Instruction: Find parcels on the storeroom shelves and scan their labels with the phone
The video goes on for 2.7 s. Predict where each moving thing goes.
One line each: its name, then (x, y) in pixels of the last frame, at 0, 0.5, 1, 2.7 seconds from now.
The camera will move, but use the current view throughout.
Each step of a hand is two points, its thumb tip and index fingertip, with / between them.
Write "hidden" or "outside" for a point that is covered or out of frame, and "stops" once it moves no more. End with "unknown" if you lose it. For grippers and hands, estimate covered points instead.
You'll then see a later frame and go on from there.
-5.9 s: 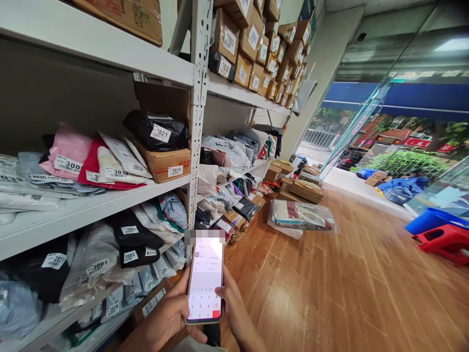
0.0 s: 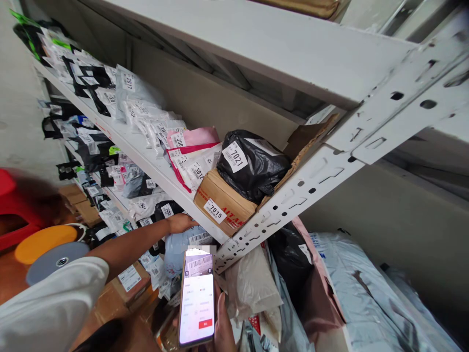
smartphone: hidden hidden (185, 299) (180, 312)

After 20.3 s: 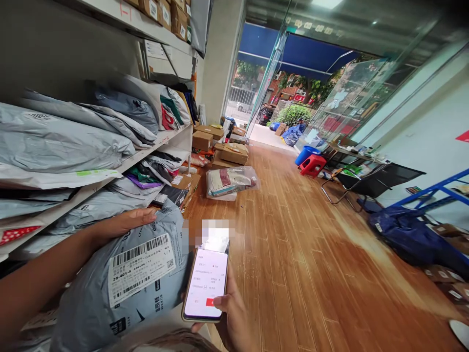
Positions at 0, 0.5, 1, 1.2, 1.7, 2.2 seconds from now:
smartphone: (207, 278) (199, 270) (200, 268) (201, 266) (200, 263) (199, 262)
blue-gray plastic mailer parcel: (125, 279) (115, 272) (121, 264) (124, 261) (123, 257) (124, 255)
right hand: (212, 303)/(219, 256) (195, 294)/(207, 247) (193, 284)/(214, 247) stops

